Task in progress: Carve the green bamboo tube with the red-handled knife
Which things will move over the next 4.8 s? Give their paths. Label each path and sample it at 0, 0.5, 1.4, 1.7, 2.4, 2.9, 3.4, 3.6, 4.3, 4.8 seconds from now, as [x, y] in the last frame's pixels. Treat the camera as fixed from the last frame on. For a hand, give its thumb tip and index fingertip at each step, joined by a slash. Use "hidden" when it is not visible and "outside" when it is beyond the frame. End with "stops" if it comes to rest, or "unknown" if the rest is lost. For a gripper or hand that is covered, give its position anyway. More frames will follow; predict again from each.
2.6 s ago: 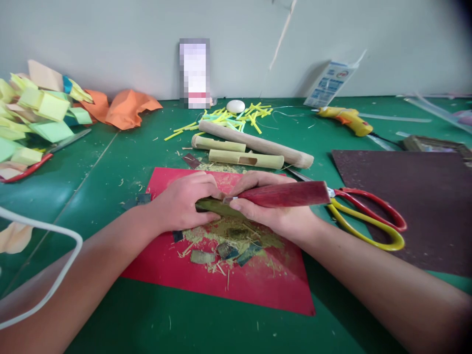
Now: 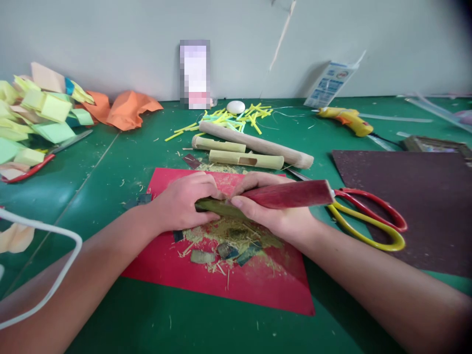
green bamboo tube: [230, 211] [233, 211] [234, 211] [230, 187] [212, 174] [212, 177] [211, 171] [212, 176] [208, 170] [209, 174]
red-handled carving knife: [282, 196] [291, 199] [306, 194] [358, 180] [274, 177] [274, 168] [258, 179] [261, 176] [252, 179] [246, 196]
left hand: [219, 213]/[222, 203] [219, 213]/[221, 203] [219, 212]/[224, 203] [215, 198]/[216, 181] [204, 182]/[201, 169] [204, 187]/[203, 174] [204, 182]/[200, 170] [206, 184]/[202, 173] [201, 179]/[198, 168] [202, 182]/[198, 170]
right hand: [231, 197]/[238, 201] [236, 197]/[247, 207] [247, 186]/[258, 198] [256, 171]/[260, 175] [241, 183]/[238, 180] [239, 173]/[249, 180] [234, 172]/[238, 180] [236, 171]/[238, 179] [231, 184]/[233, 177] [227, 199]/[227, 188]

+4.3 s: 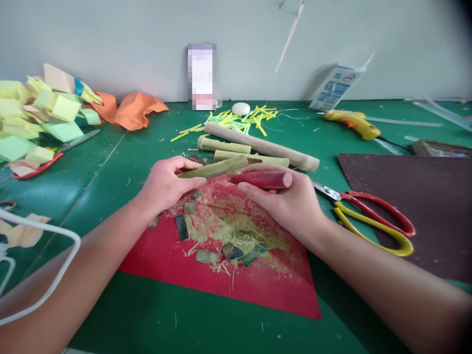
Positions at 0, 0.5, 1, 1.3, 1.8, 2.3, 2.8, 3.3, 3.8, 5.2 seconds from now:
green bamboo tube: [214, 170] [215, 174] [215, 174] [215, 175] [215, 175] [216, 174] [215, 175] [215, 174] [215, 175] [229, 189]
red-handled carving knife: [258, 180] [252, 197] [261, 190] [267, 200] [260, 199] [249, 197] [252, 199] [252, 204] [242, 201] [302, 172]
left hand: [207, 179]/[203, 168] [207, 182]/[204, 171] [207, 183]/[203, 171] [207, 183]/[204, 171] [207, 183]/[204, 172] [208, 183]/[204, 172] [207, 183]/[204, 172] [207, 183]/[203, 172] [207, 183]/[204, 172] [218, 195]/[219, 181]
right hand: [238, 185]/[240, 178] [233, 200]/[233, 189] [241, 191]/[241, 184] [242, 202]/[245, 201] [241, 202]/[240, 194] [233, 202]/[229, 187] [236, 205]/[232, 192] [235, 210]/[229, 195] [226, 206]/[219, 190] [268, 172]/[262, 161]

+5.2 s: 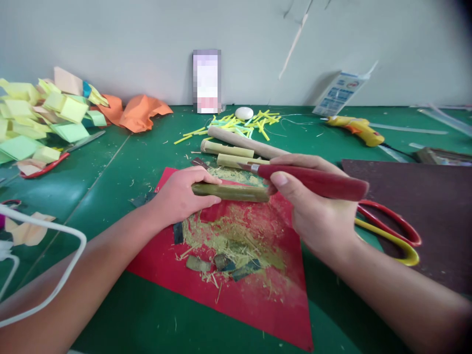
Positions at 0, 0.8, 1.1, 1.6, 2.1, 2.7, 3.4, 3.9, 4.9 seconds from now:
green bamboo tube: [232, 193] [236, 209] [236, 208] [236, 206] [235, 206] [232, 209] stops
red-handled carving knife: [305, 179] [303, 188] [283, 176] [282, 176] [283, 179] [273, 187] [280, 190] stops
left hand: [220, 198]/[221, 185] [218, 210]/[223, 199] [219, 210]/[223, 198] [220, 206]/[221, 197] [220, 206]/[224, 196] stops
right hand: [271, 178]/[265, 167] [244, 186]/[255, 187] [231, 187]/[243, 190] [238, 184]/[245, 179] [235, 181]/[238, 182] [231, 203]/[234, 195] [231, 205]/[232, 193] [232, 199]/[230, 196] [233, 197]/[232, 194]

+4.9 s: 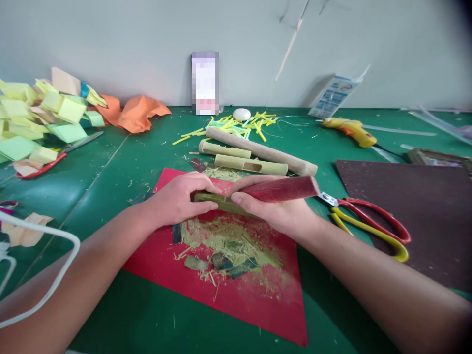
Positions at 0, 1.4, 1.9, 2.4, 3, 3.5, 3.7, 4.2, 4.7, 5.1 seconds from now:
red-handled carving knife: [274, 190] [269, 188] [269, 181] [273, 187] [291, 188] [300, 191] [277, 188] [273, 186] stops
right hand: [231, 196]/[229, 194] [224, 198]/[229, 199] [223, 191]/[228, 192] [230, 190]/[236, 196] [247, 189]/[257, 201] [247, 185]/[252, 198] [231, 190]/[234, 194] [228, 192]/[230, 190] stops

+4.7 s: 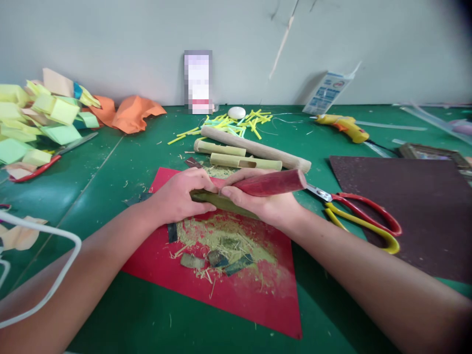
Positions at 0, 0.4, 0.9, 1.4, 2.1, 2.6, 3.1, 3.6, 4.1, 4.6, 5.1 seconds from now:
red-handled carving knife: [265, 184] [265, 183] [264, 183] [265, 184] [283, 186] [290, 188] [295, 181] [294, 180] [294, 180] [287, 183] [272, 187]
right hand: [220, 190]/[224, 190] [221, 189]/[223, 190] [219, 191]/[224, 191] [222, 188]/[225, 190] [239, 186]/[247, 198] [245, 187]/[252, 200] [251, 181]/[255, 194] [248, 181]/[253, 194] [248, 182]/[252, 194] [242, 182]/[247, 194] [225, 192]/[228, 190]

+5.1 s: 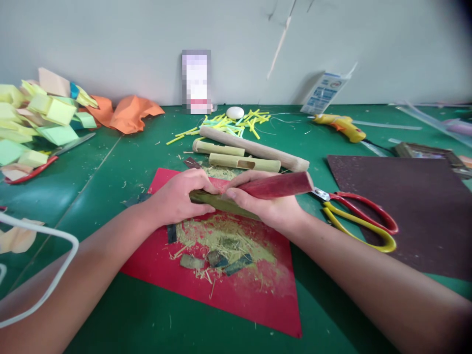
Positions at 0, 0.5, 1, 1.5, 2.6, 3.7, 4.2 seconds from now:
red-handled carving knife: [271, 187] [268, 188] [266, 188] [266, 187] [265, 188] [283, 164] [281, 130]
right hand: [224, 192]/[227, 190] [222, 196]/[224, 190] [221, 195]/[222, 191] [221, 196]/[223, 191] [221, 195]/[223, 192] [236, 167]/[241, 177] [274, 97]/[255, 126]

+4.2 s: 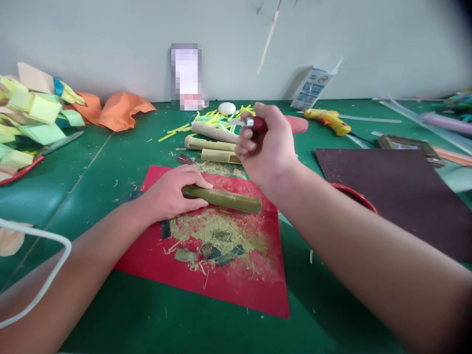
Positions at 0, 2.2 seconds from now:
red-handled carving knife: [268, 124] [427, 254]
right hand: [260, 91]/[243, 120] [363, 233]/[352, 216]

